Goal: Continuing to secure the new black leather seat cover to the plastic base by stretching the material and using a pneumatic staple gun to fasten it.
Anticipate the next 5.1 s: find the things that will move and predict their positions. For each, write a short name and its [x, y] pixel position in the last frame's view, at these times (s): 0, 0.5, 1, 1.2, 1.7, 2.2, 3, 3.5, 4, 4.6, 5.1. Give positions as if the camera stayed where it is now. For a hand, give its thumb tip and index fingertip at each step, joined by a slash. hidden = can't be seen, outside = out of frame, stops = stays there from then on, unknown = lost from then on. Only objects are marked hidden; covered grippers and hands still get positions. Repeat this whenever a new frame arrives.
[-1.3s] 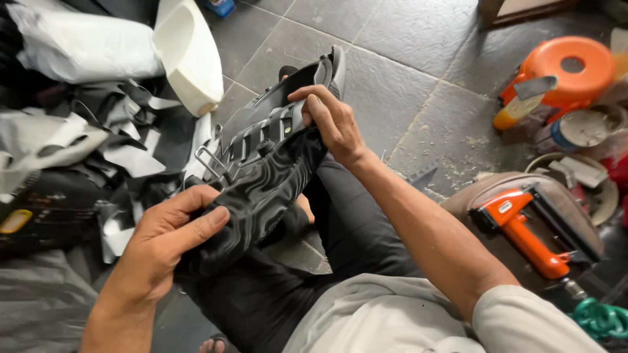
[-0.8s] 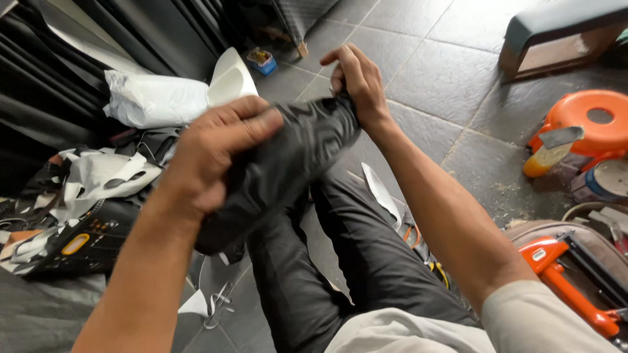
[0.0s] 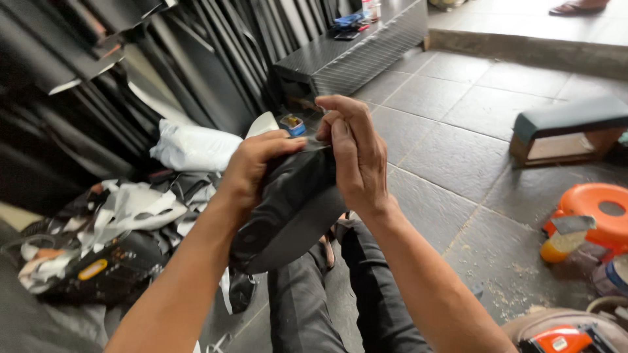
motorcycle seat with black leather cover: [292, 204] [335, 278] [322, 261] [320, 265] [320, 274] [318, 280] [319, 283] [318, 284] [318, 282] stops
orange pneumatic staple gun: [567, 341] [567, 341] [567, 341] [541, 348] [550, 335] [421, 294] [417, 304] [419, 314] [442, 328] [449, 335] [413, 283]
left hand: [300, 156]/[303, 160] [395, 316]/[369, 326] [390, 338]/[386, 342] [399, 334]/[386, 331] [368, 332]/[368, 340] [364, 336]/[365, 338] [374, 337]/[372, 342] [367, 334]/[367, 341] [376, 345]/[374, 345] [369, 332]/[369, 337] [362, 336]/[360, 346]
right hand: [345, 126]/[324, 99] [442, 293]/[425, 271] [460, 292]/[457, 283] [552, 350]/[570, 326] [550, 344]/[562, 339] [438, 311]/[450, 314] [429, 328]/[456, 328] [428, 341]/outside outside outside [429, 301]/[430, 301]

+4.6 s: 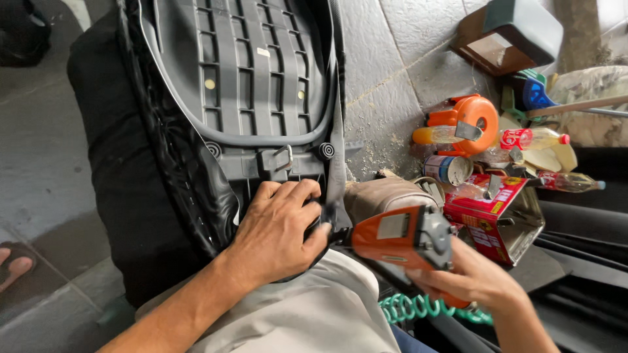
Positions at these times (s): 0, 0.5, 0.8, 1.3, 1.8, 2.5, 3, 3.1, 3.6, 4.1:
motorcycle seat with black leather cover: [240, 118] [245, 117] [242, 117] [240, 116] [266, 114] [257, 114] [264, 117] [263, 118] [263, 116] [277, 114]
orange pneumatic staple gun: [406, 245] [405, 187] [393, 178] [400, 198] [433, 270] [410, 245] [418, 222] [415, 219] [406, 218] [446, 272]
left hand: [329, 230]/[315, 225] [315, 230]/[305, 238] [311, 232]/[304, 238] [324, 253]/[308, 239] [345, 226]/[341, 222] [342, 222]/[336, 223] [345, 222]/[337, 226] [343, 223]/[336, 227] [343, 225]/[333, 227] [345, 247]/[340, 232]
right hand: [413, 279]/[421, 279] [414, 215]/[405, 207] [406, 203]/[394, 196] [418, 232]/[427, 230] [428, 298]/[442, 322] [409, 276]/[428, 296] [423, 241]/[447, 258] [419, 239]/[442, 254] [419, 243]/[435, 248] [443, 301]/[459, 328]

